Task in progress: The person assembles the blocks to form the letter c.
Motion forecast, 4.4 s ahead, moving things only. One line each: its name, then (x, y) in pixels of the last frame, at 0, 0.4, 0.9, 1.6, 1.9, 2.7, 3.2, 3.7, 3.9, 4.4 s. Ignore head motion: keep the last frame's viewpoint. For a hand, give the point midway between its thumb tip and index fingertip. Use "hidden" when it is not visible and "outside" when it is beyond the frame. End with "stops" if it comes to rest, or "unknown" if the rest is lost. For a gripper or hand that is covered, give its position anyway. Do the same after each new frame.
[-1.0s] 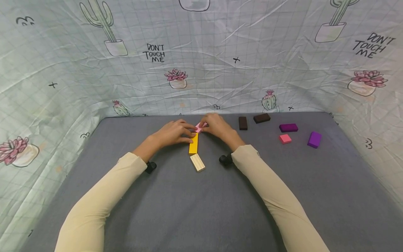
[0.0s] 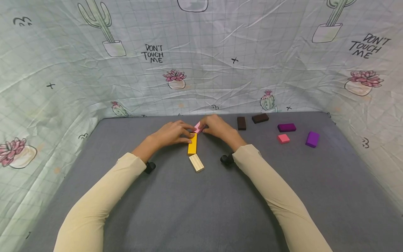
right hand: (200, 130) (198, 130) (201, 129) (222, 120) (239, 117) (256, 119) stops

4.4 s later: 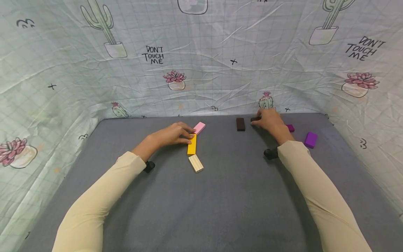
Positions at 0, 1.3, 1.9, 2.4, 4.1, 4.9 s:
dark brown block: (257, 118) (250, 116) (247, 116) (244, 117) (222, 119) (212, 119)
right hand: (254, 120) (245, 117) (244, 118) (241, 119) (219, 121) (208, 120)

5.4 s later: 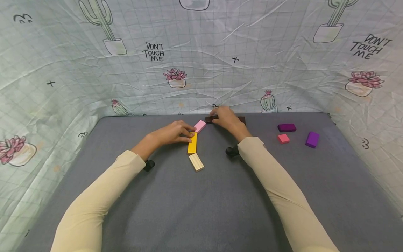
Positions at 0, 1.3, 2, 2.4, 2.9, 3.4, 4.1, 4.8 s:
right hand: (210, 118) (211, 120) (211, 121) (211, 121) (212, 121) (213, 119) (240, 116) (239, 120)

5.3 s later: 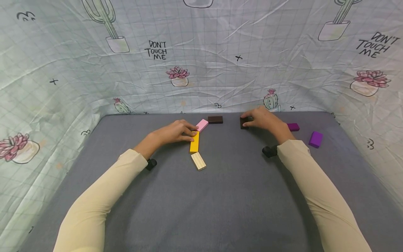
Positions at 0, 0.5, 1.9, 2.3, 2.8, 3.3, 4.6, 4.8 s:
dark brown block: (244, 122) (244, 123) (244, 127) (243, 132) (239, 141) (236, 149) (219, 169) (219, 168)
right hand: (242, 122) (242, 124) (240, 130) (239, 135) (236, 145) (232, 152) (220, 172) (222, 172)

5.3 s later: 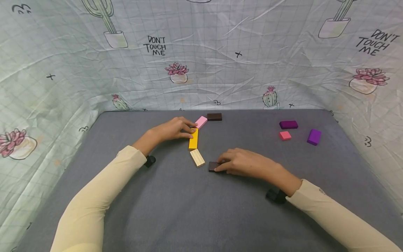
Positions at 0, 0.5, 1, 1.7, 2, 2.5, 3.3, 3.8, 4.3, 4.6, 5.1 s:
right hand: (220, 174) (220, 173) (216, 173) (216, 173) (216, 173) (220, 170) (241, 158) (256, 151) (269, 146) (278, 145) (295, 142)

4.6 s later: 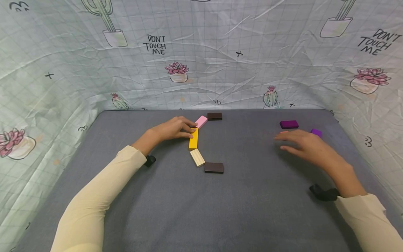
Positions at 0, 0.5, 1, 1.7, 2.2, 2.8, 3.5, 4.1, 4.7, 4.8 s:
bright purple block: (316, 133) (316, 133) (316, 133) (314, 138) (314, 137) (314, 136) (308, 130) (296, 126) (280, 123) (279, 122)
right hand: (278, 145) (295, 142) (308, 140) (315, 139) (313, 138) (312, 136) (305, 131) (293, 129) (276, 124) (274, 124)

